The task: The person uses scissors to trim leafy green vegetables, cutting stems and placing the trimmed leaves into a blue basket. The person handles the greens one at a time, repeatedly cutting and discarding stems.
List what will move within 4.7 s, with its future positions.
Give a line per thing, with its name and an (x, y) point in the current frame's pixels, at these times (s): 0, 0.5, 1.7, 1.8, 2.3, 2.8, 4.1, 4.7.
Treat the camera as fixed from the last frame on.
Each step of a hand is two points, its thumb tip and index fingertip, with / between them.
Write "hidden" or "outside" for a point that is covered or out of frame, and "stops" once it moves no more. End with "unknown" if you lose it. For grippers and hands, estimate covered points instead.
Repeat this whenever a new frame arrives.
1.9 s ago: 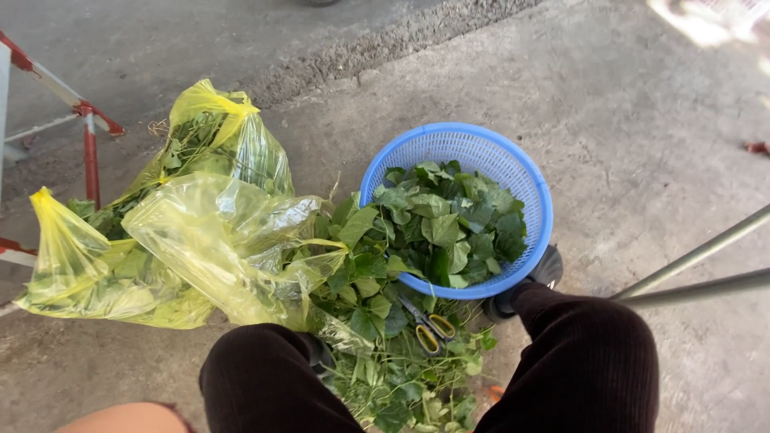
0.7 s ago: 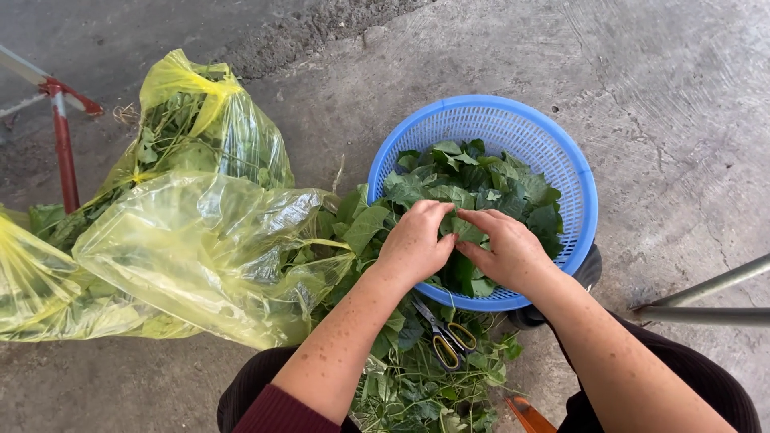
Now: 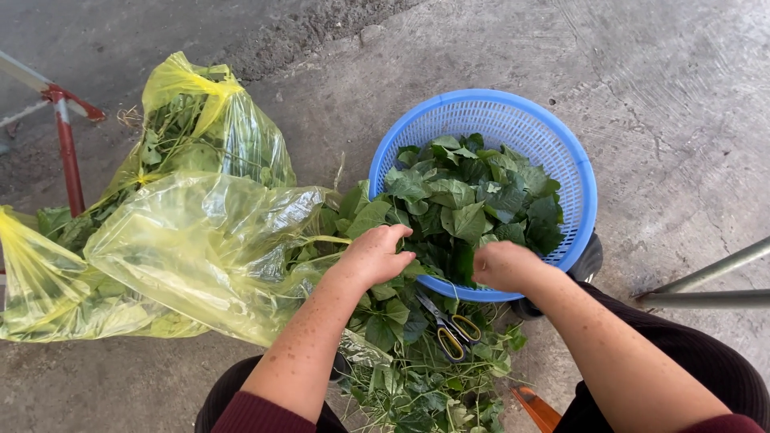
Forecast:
blue and yellow scissors: (446, 325) (441, 325) (483, 228) (486, 226) (496, 222) (499, 221) (493, 230) (499, 225)
leafy green vine: hidden hidden hidden hidden hidden hidden (406, 180) (450, 190)
left hand: (411, 260)/(410, 236) (409, 251)/(407, 229) (406, 255)/(405, 234) (410, 255)/(409, 235) (369, 266)/(358, 270) (380, 303)/(371, 261) (395, 204)/(399, 203) (433, 205)/(438, 205)
right hand: (471, 279)/(472, 269) (461, 345)/(452, 330) (471, 267)/(472, 227) (468, 263)/(471, 221) (476, 229)/(479, 223) (480, 226)/(481, 220) (484, 226)/(477, 231) (487, 221)/(485, 226)

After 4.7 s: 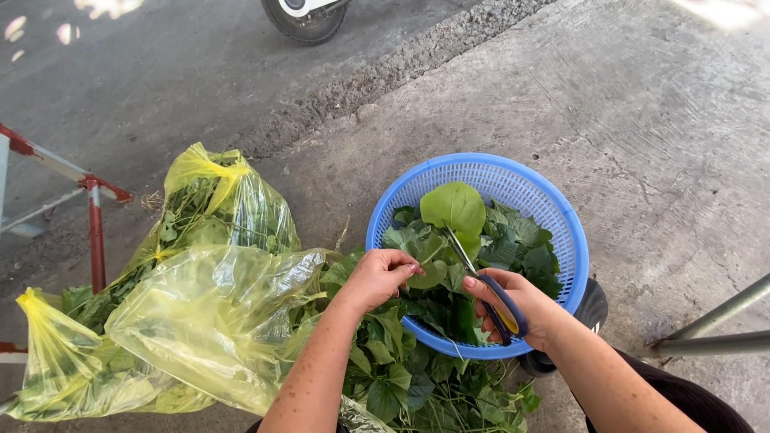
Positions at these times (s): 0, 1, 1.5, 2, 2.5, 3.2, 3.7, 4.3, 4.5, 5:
blue and yellow scissors: (479, 280) (462, 291) (474, 271) (487, 263) (468, 304) (460, 302) (462, 295) (481, 272) (458, 287) (460, 290)
leafy green vine: (431, 250) (425, 231) (418, 224) (415, 227) (355, 210) (396, 213) hidden hidden hidden hidden
leafy green vine: hidden hidden hidden hidden hidden hidden (412, 262) (400, 229) (399, 224) (432, 228)
left hand: (415, 265)/(421, 265) (408, 241)/(416, 244) (405, 240)/(409, 241) (408, 235)/(413, 235) (352, 202)/(353, 198) (404, 225)/(394, 206) (414, 285)/(392, 265) (399, 259)/(394, 273) (392, 247)/(395, 258) (416, 255)/(416, 265)
right hand: (464, 277)/(467, 282) (462, 272)/(440, 298) (474, 260)/(454, 283) (476, 257)/(468, 273) (463, 315)/(450, 308) (442, 307)/(448, 315) (445, 301)/(450, 304) (464, 273)/(472, 289) (452, 283)/(445, 302) (449, 288)/(445, 306)

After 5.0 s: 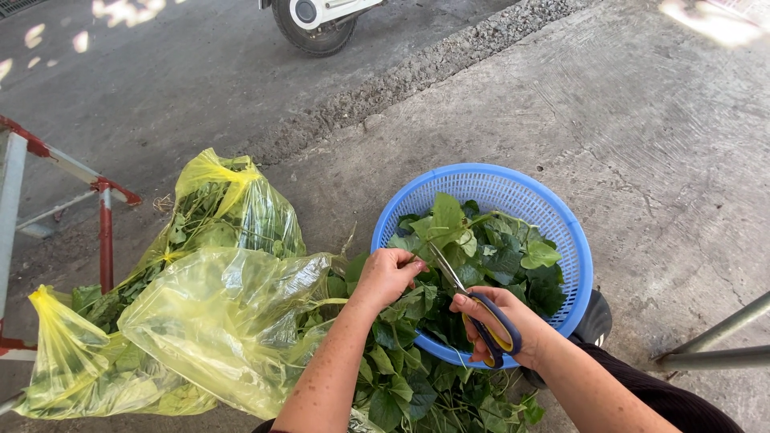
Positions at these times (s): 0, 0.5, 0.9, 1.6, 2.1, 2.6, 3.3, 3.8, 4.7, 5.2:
blue and yellow scissors: (464, 295) (470, 279) (487, 265) (544, 247) (515, 251) (516, 246) (476, 270) (520, 249) (457, 296) (475, 284)
leafy green vine: (438, 235) (433, 227) (451, 231) (422, 330) hidden hidden hidden hidden hidden hidden
leafy green vine: hidden hidden hidden hidden hidden hidden (420, 264) (470, 259) (404, 228) (427, 237)
left hand: (422, 261)/(422, 270) (414, 252)/(419, 261) (432, 259)/(436, 265) (427, 298)/(433, 301) (393, 345)/(385, 345) (383, 354)/(385, 334) (434, 261)/(429, 254) (452, 261)/(440, 234) (401, 256)/(401, 262) (417, 268)/(415, 275)
right hand: (454, 293)/(450, 311) (481, 272)/(443, 295) (495, 259)/(464, 275) (526, 243)/(507, 256) (505, 244)/(491, 259) (508, 240)/(495, 253) (446, 295)/(461, 270) (479, 274)/(486, 253) (449, 296)/(448, 305) (456, 288)/(464, 301)

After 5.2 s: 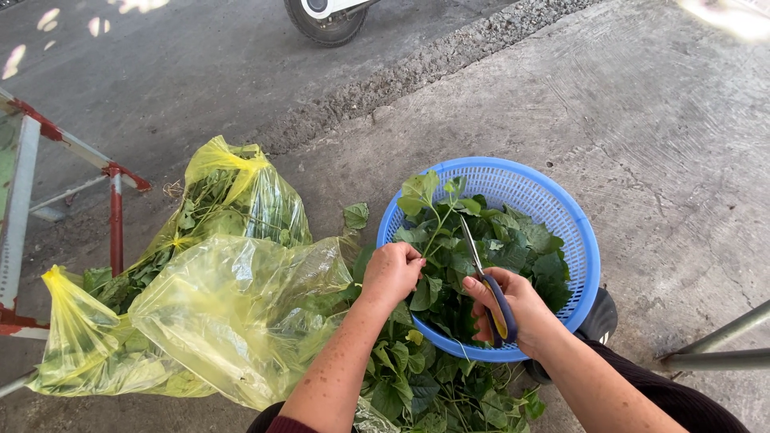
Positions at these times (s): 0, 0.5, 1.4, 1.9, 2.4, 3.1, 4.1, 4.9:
blue and yellow scissors: (482, 277) (487, 271) (502, 260) (484, 265) (453, 298) (513, 256) (502, 253) (471, 271)
leafy green vine: (436, 229) (460, 243) (460, 247) (399, 202) (385, 198) hidden hidden hidden
leafy green vine: hidden hidden hidden hidden hidden hidden (354, 246) (453, 202)
left hand: (425, 259)/(423, 266) (441, 273)/(437, 275) (440, 271)/(443, 270) (400, 221)/(410, 224) (388, 211)/(397, 208) (411, 378)/(400, 382) (337, 284)/(335, 284) (405, 253)/(411, 245)
right hand: (464, 280)/(471, 293) (497, 251)/(461, 277) (500, 249)/(482, 268) (484, 261)/(467, 277) (445, 293)/(436, 321) (499, 245)/(495, 262) (488, 250)/(483, 266) (468, 272)/(452, 290)

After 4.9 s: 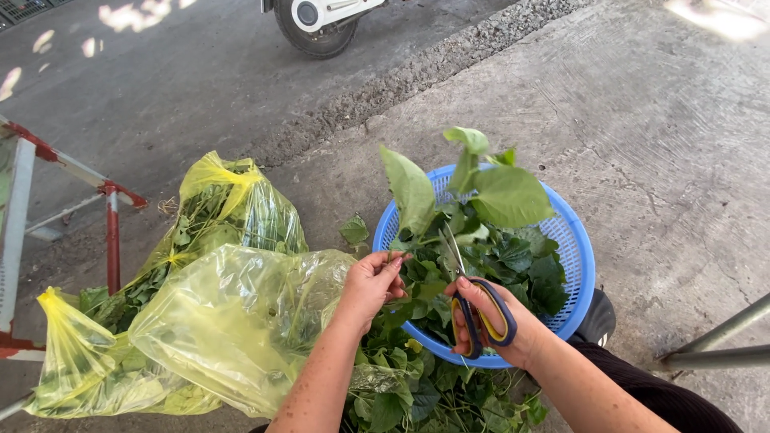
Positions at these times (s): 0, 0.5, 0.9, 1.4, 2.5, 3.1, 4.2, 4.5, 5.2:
blue and yellow scissors: (462, 279) (480, 265) (484, 267) (482, 268) (483, 269) (452, 308) (501, 254) (496, 256) (490, 254)
leafy green vine: (443, 210) (446, 216) (435, 217) (449, 237) (435, 213) (406, 202) hidden hidden hidden
open yellow plastic bag: (241, 325) (241, 325) (241, 325) (241, 325) (241, 325) (241, 325) (241, 325) (240, 339) (261, 322)
left hand: (397, 263)/(403, 255) (390, 265)/(397, 260) (392, 263)/(398, 258) (405, 276)/(413, 274) (411, 252)/(418, 245) (394, 235)/(399, 228) (410, 381)/(402, 370) (349, 331)/(342, 332) (393, 388)/(391, 387)
right hand: (458, 280)/(444, 298) (471, 268)/(458, 285) (476, 264)/(467, 282) (475, 263)/(459, 278) (468, 273)/(464, 288) (442, 312)/(441, 318) (493, 247)/(479, 262) (487, 250)/(475, 263) (481, 256)/(470, 269)

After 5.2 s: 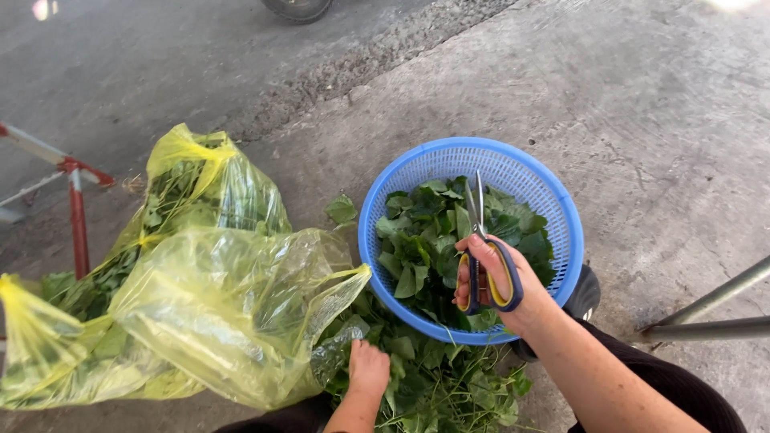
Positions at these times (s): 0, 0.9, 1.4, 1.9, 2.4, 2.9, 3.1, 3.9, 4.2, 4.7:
blue and yellow scissors: (480, 236) (499, 232) (493, 230) (501, 231) (447, 286) (448, 279) (454, 275) (480, 245) (473, 253) (470, 262)
leafy green vine: hidden (403, 285) (393, 277) (397, 230) (398, 208) (423, 198) (439, 200) (457, 205) (436, 191) (453, 197)
left hand: (380, 369)/(378, 367) (381, 278)/(365, 275) (360, 320)/(354, 306) (377, 273)/(376, 272) (372, 246)/(372, 246) (390, 231)/(391, 234) (405, 233)/(404, 240) (413, 246)/(417, 248) (402, 232)/(402, 233) (410, 231)/(413, 232)
right hand: (471, 238)/(459, 252) (485, 228)/(475, 243) (483, 227)/(472, 240) (492, 229)/(476, 240) (445, 300)/(433, 308) (438, 286)/(432, 298) (440, 281)/(438, 288) (469, 243)/(463, 263) (466, 253)/(459, 266) (457, 261)/(452, 282)

